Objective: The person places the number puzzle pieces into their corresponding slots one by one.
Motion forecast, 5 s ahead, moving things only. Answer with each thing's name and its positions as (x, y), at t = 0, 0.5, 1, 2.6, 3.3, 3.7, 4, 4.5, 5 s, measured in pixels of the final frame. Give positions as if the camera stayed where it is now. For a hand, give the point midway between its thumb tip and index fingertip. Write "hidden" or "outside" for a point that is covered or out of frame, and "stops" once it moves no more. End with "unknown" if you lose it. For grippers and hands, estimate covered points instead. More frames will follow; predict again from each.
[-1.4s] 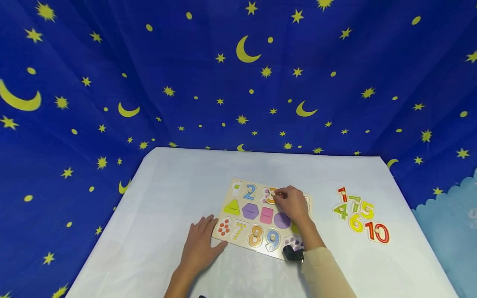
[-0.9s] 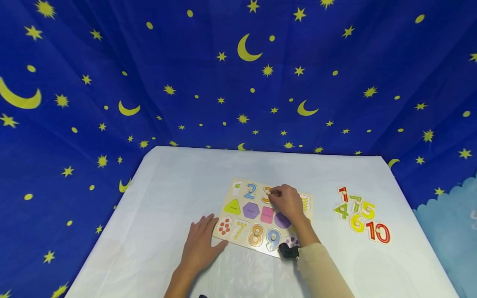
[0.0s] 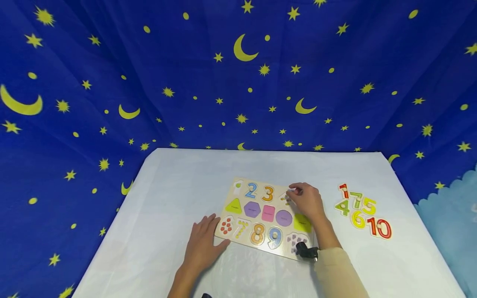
green number 4 puzzle piece: (343, 207) (343, 207) hidden (340, 204) (319, 200) (305, 197) (297, 197) (286, 197) (285, 197)
right hand: (287, 191) (303, 196) (326, 197) (340, 205) (321, 199) (308, 196) (299, 196) (288, 197) (285, 198)

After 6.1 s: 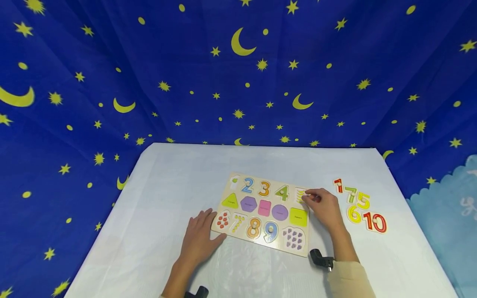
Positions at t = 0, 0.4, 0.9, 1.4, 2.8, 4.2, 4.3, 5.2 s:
yellow number 6 puzzle piece: (355, 214) (355, 214) (354, 213) (353, 211) (345, 213) (299, 208) (297, 208) (274, 209)
right hand: (304, 196) (315, 201) (334, 206) (350, 212) (346, 215) (300, 209) (297, 210) (272, 211)

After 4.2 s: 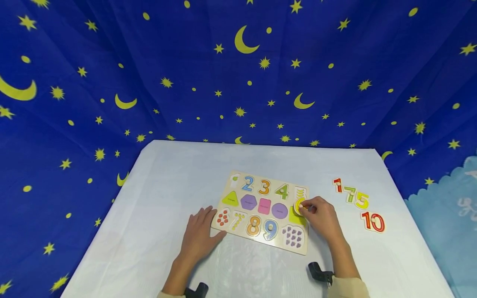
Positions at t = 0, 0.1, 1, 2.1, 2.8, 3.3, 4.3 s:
yellow number 6 puzzle piece: (300, 207) (297, 207) (274, 207) (235, 215) (223, 218) stops
right hand: (300, 208) (297, 208) (273, 209) (234, 216) (221, 219) (221, 218) (236, 212)

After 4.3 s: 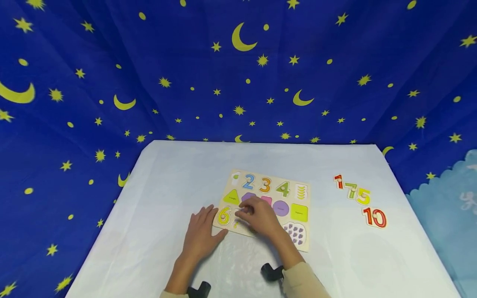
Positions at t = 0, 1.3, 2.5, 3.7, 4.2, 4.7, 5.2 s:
yellow number 5 puzzle piece: (364, 196) (364, 196) (364, 196) (362, 195) (359, 195) (340, 192) (318, 190)
right hand: (236, 211) (286, 203) (333, 194) (363, 196) (362, 195) (341, 192) (318, 189)

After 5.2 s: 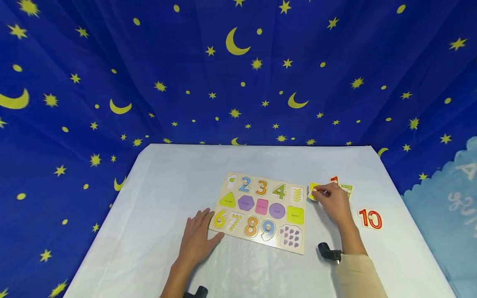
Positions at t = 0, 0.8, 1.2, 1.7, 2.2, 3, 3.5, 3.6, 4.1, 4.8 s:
yellow number 5 puzzle piece: (314, 192) (299, 193) stops
right hand: (314, 191) (299, 192) (296, 194) (296, 194) (309, 197) (337, 206) (358, 212) (362, 213) (372, 218) (371, 218)

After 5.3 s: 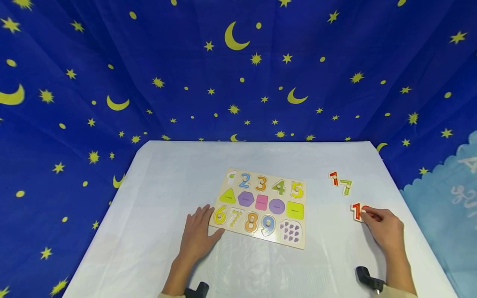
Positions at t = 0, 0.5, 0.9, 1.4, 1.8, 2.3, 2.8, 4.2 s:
red number 10 puzzle piece: (363, 213) (355, 215) (346, 215) (336, 214) (328, 217) (317, 221) (305, 223) (290, 231)
right hand: (363, 213) (354, 215) (346, 214) (336, 213) (326, 215) (315, 220) (303, 224) (293, 226)

